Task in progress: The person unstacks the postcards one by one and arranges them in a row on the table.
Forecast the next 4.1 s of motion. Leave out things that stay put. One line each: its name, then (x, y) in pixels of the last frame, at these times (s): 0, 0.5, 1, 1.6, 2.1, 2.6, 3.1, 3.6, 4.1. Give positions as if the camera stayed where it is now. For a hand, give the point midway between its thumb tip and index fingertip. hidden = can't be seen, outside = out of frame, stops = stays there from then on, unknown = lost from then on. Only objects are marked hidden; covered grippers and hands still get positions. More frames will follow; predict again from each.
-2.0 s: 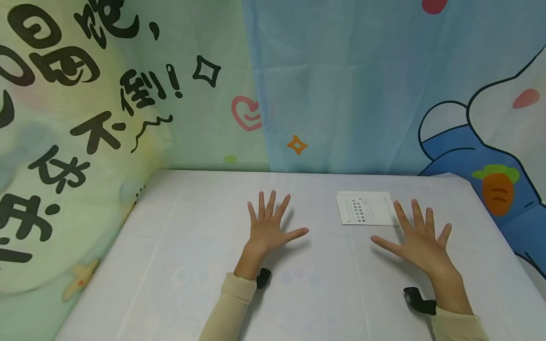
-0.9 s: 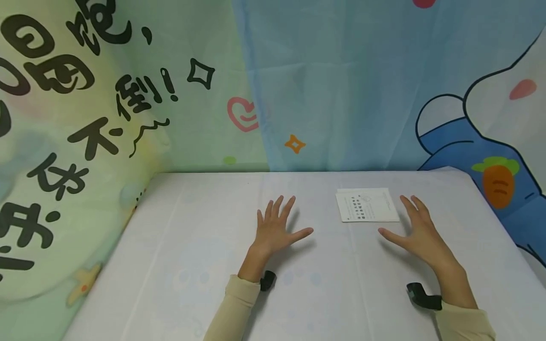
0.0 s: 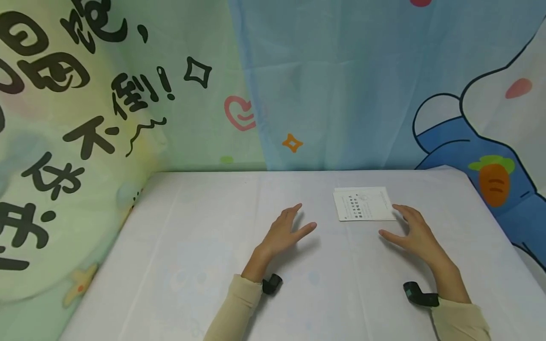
left hand: (318, 212) (323, 217) (325, 220) (332, 220) (337, 221) (340, 218) (344, 218) (346, 214) (347, 213)

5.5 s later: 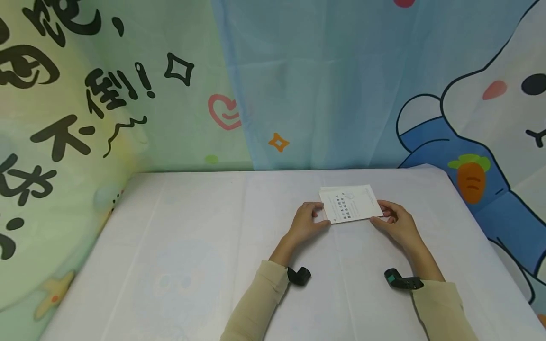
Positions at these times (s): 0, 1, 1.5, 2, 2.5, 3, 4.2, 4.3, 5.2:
white postcard with dark text: (352, 206) (353, 206) (357, 210) (360, 215) (365, 223) (370, 231) (372, 236) stops
left hand: (334, 211) (335, 211) (338, 214) (341, 219) (345, 227) (350, 234) (350, 239) stops
right hand: (382, 208) (387, 212) (389, 216) (394, 223) (400, 231) (405, 239) (407, 244) stops

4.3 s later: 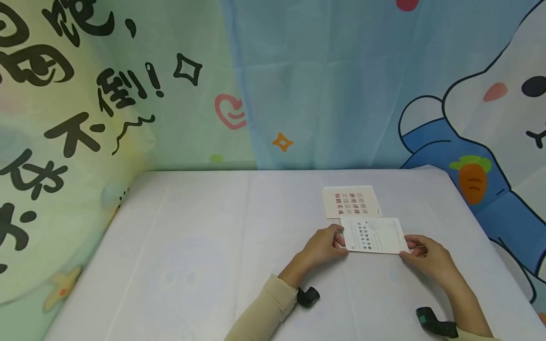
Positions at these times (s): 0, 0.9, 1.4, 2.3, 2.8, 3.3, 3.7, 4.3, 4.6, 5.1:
left hand: (353, 238) (353, 240) (353, 240) (347, 231) (339, 221) (335, 216) (334, 213) stops
right hand: (409, 244) (410, 246) (410, 245) (410, 239) (406, 228) (398, 218) (393, 213) (386, 210) stops

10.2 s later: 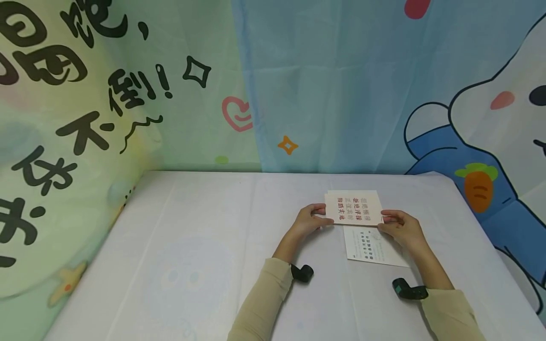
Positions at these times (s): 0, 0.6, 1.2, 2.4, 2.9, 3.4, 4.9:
cream postcard with dense red characters: (354, 209) (352, 211) (348, 215) (342, 222) (343, 224) (338, 226) (320, 236)
left hand: (339, 212) (337, 213) (332, 217) (325, 222) (325, 224) (320, 226) (303, 236)
right hand: (387, 216) (386, 217) (382, 222) (377, 229) (378, 231) (373, 233) (356, 243)

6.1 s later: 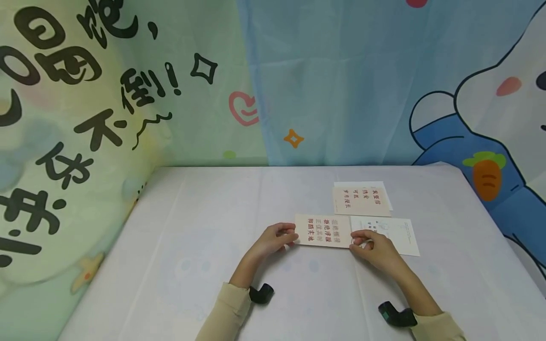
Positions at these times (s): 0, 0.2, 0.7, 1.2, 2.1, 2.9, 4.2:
left hand: (307, 229) (306, 229) (306, 230) (307, 231) (318, 224) (341, 219) (348, 207)
right hand: (359, 239) (359, 240) (359, 240) (359, 239) (373, 231) (386, 221) (392, 211)

